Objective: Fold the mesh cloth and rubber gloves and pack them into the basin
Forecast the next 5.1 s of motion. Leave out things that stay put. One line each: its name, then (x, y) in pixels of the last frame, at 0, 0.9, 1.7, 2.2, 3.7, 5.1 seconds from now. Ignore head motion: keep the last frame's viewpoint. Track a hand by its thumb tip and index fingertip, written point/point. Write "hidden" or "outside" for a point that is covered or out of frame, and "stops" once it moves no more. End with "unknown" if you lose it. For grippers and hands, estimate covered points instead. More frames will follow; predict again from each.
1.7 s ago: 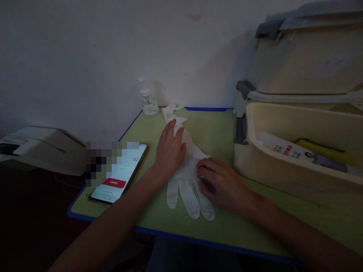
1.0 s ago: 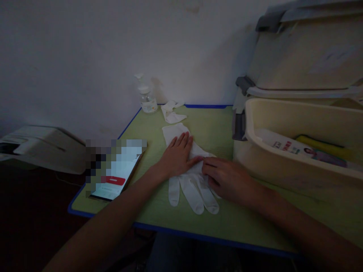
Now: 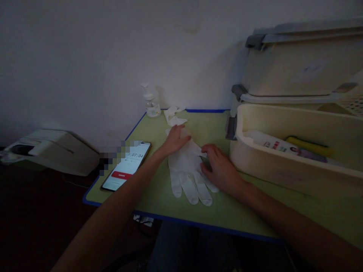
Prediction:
left hand: (186, 134)/(184, 125) (187, 127)/(188, 118) (200, 134)/(196, 127) (198, 134)/(196, 126) unknown
right hand: (205, 163)/(201, 155) (211, 162)/(202, 161) (212, 167)/(203, 162) (215, 162)/(205, 157) (216, 169)/(215, 172) (218, 168)/(211, 165)

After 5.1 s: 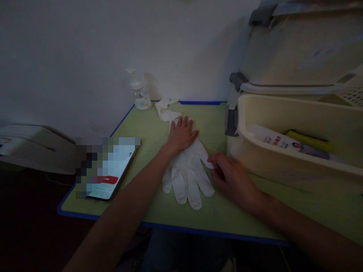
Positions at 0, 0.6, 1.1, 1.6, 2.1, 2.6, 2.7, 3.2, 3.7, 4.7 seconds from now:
right hand: (215, 167)/(207, 163) (214, 163)/(209, 165) (213, 165)/(207, 168) (216, 167)/(211, 170) (221, 175)/(210, 171) (222, 169)/(208, 164) (223, 169)/(208, 166) (220, 173)/(212, 175) (214, 189)/(213, 190) (214, 192)/(209, 193)

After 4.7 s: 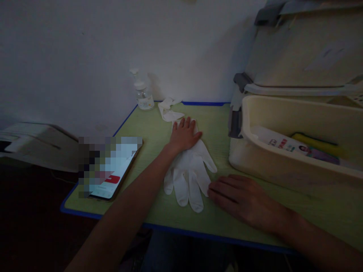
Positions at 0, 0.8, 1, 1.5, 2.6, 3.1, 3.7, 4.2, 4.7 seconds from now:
right hand: (217, 195)/(212, 195) (215, 204)/(215, 206) (208, 198)/(213, 204) (199, 211)/(204, 212) (197, 215)/(197, 217) (180, 209)/(184, 205) (175, 205)/(179, 208) (173, 212)/(177, 211) (170, 216)/(168, 202)

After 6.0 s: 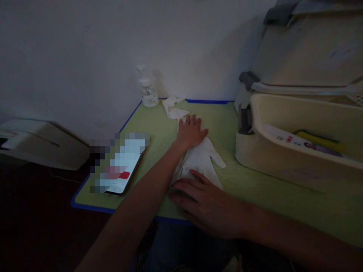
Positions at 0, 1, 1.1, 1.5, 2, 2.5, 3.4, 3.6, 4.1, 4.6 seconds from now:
right hand: (183, 212)/(170, 199) (221, 170)/(210, 161) (221, 170)/(211, 161) (225, 177)/(216, 160) (233, 170)/(220, 165) (226, 160)/(221, 165) (225, 161)/(220, 166) (225, 161)/(221, 164) (229, 161)/(222, 162) (238, 160)/(222, 160)

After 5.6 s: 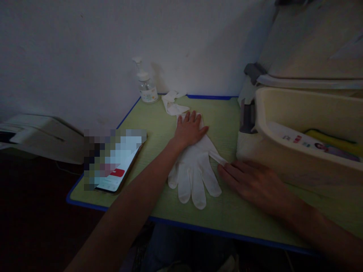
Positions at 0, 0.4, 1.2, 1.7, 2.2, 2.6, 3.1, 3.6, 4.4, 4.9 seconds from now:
right hand: (237, 170)/(223, 173) (235, 173)/(222, 178) (232, 174)/(220, 166) (228, 176)/(219, 169) (228, 175)/(219, 169) (222, 192)/(215, 191) (225, 200)/(219, 202) (220, 194)/(216, 194) (216, 195)/(214, 197) (236, 168)/(220, 163)

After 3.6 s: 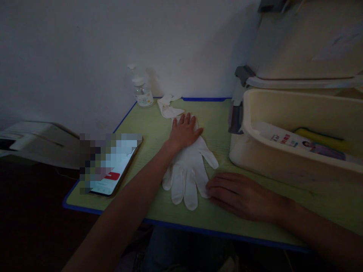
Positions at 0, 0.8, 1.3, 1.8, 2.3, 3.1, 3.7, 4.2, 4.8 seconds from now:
right hand: (212, 194)/(209, 194) (207, 195)/(207, 197) (227, 168)/(213, 164) (227, 169)/(217, 171) (230, 172)/(219, 174) (205, 186)/(202, 155) (203, 188)/(201, 158) (205, 186)/(202, 158) (207, 187)/(201, 160)

